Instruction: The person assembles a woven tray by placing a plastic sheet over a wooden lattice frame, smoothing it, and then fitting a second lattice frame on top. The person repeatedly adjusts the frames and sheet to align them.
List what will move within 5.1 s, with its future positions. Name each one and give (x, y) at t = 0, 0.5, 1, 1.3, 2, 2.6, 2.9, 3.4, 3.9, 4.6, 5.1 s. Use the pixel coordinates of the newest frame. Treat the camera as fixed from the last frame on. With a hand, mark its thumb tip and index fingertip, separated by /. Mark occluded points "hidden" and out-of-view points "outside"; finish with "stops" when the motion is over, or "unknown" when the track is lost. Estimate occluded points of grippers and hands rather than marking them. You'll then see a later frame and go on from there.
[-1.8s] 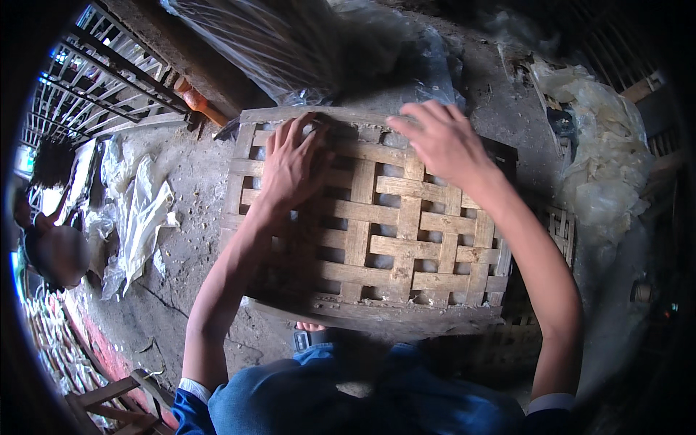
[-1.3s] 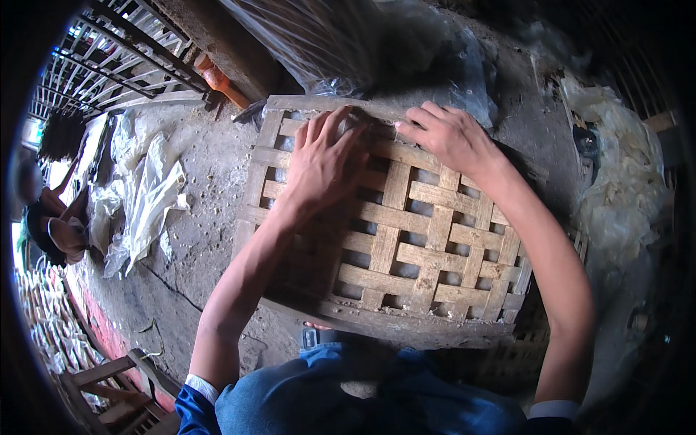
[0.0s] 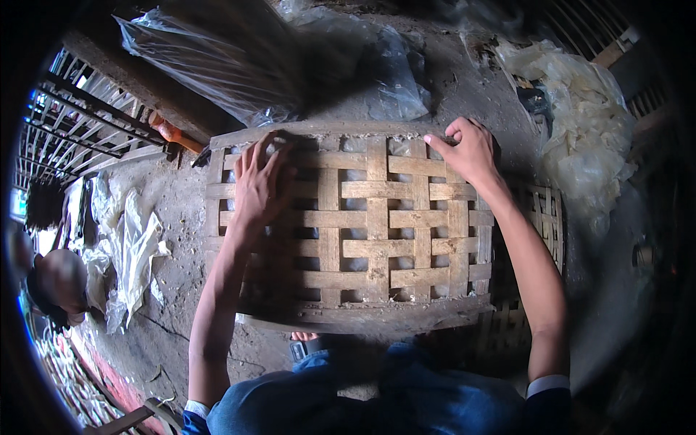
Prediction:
right hand: (427, 137)/(450, 133) (407, 138)/(428, 155) (429, 137)/(432, 140) (506, 101)/(501, 102) (438, 143)/(459, 156) (471, 136)/(470, 135) (507, 116)/(503, 119) (352, 140)/(331, 138) (339, 135)/(321, 141) (337, 131)/(320, 136) (333, 128)/(334, 127)

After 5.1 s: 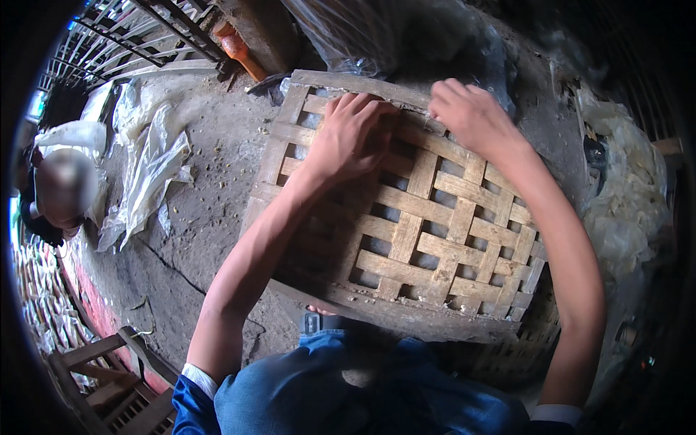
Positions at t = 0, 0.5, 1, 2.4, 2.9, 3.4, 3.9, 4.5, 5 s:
left hand: (389, 135)/(394, 109) (269, 98)/(270, 77) (352, 94)/(316, 95) (269, 171)/(264, 160) (271, 170)/(264, 152) (269, 199)/(259, 170) (271, 196)/(261, 168) (266, 193)/(256, 166) (259, 192)/(253, 164)
right hand: (442, 110)/(443, 109) (602, 119)/(602, 110) (502, 131)/(502, 117) (371, 92)/(376, 74) (370, 83)/(373, 78) (328, 272)/(302, 266) (337, 265)/(324, 268) (353, 282)/(343, 279) (403, 270)/(403, 265)

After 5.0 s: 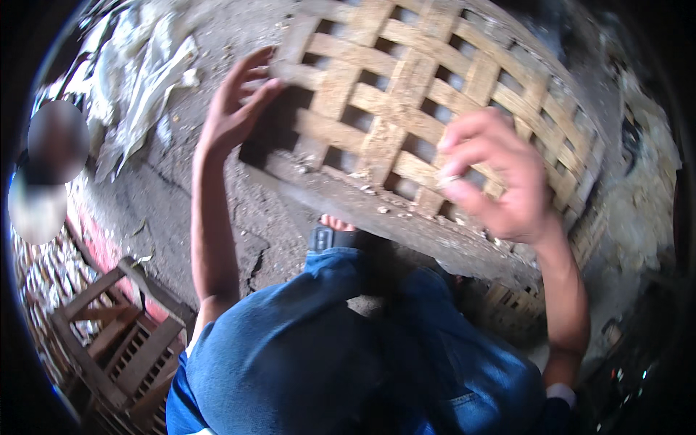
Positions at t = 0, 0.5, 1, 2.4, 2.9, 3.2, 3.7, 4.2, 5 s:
left hand: (277, 81)/(272, 53) (296, 83)/(302, 50) (313, 97)/(317, 63) (316, 96)/(321, 64) (320, 95)/(323, 61) (309, 90)/(320, 60) (337, 243)/(363, 203) (366, 285)/(389, 225) (369, 221)/(397, 196)
right hand: (454, 184)/(456, 178) (578, 311)/(577, 310) (437, 240)/(431, 220) (445, 241)/(436, 226) (459, 230)/(453, 226) (461, 228)/(451, 222) (463, 232)/(455, 225) (463, 233)/(456, 225) (426, 237)/(422, 213)

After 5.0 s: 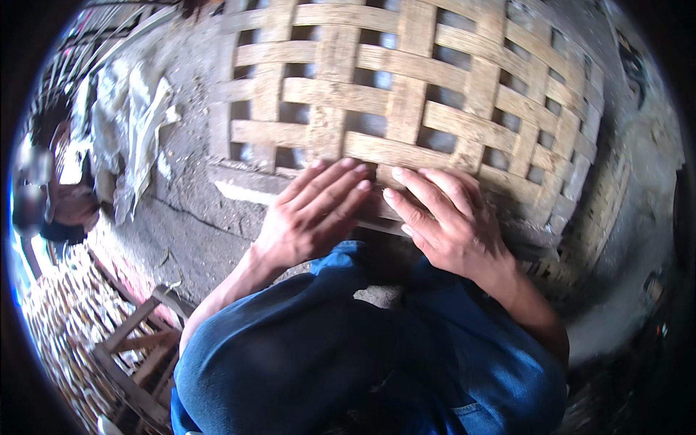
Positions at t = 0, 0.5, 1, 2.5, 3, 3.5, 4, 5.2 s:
left hand: (349, 213)/(368, 181) (294, 177)/(290, 160) (320, 165)/(301, 161) (358, 192)/(371, 148) (382, 209)/(404, 164) (384, 208)/(409, 164) (382, 215)/(404, 171) (380, 223)/(404, 178)
right hand: (410, 220)/(399, 195) (437, 215)/(428, 198) (451, 218)/(437, 205) (576, 276)/(602, 263) (538, 245)/(578, 213) (555, 193)/(560, 196) (597, 199)/(595, 189) (584, 113)/(583, 124)

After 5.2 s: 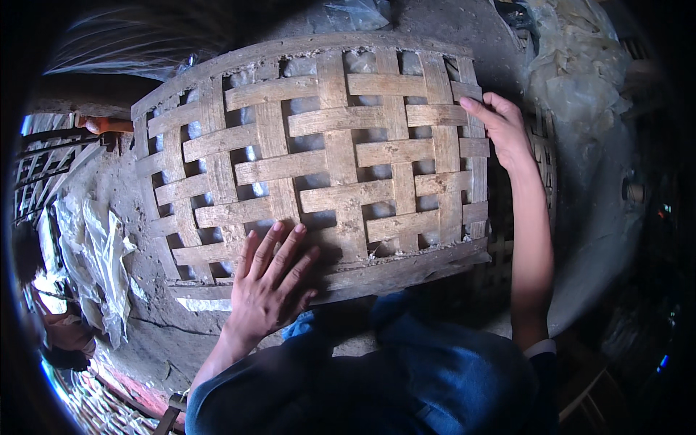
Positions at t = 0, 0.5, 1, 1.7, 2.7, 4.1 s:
left hand: (311, 291)/(313, 250) (312, 289)/(317, 245) (321, 286)/(323, 240) (268, 79)/(262, 49) (266, 78)/(264, 43) (267, 240)/(275, 220)
right hand: (461, 101)/(467, 110) (484, 99)/(479, 102) (488, 71)/(497, 42) (398, 64)/(404, 46) (554, 92)/(555, 81) (380, 247)/(386, 243)

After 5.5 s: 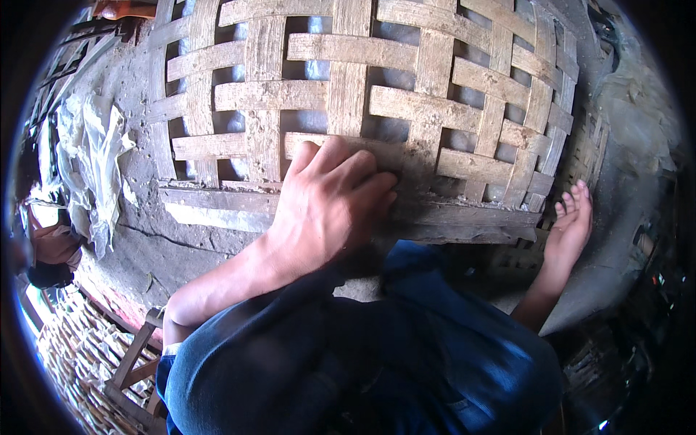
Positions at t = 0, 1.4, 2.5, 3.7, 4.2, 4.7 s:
left hand: (380, 196)/(390, 180) (383, 189)/(384, 183) (387, 187)/(381, 181) (109, 162)/(102, 151) (154, 143)/(141, 124) (158, 143)/(145, 125)
right hand: (585, 191)/(579, 179) (544, 182)/(552, 163) (526, 214)/(531, 206) (568, 205)/(561, 202) (587, 210)/(601, 199) (466, 222)/(461, 201)

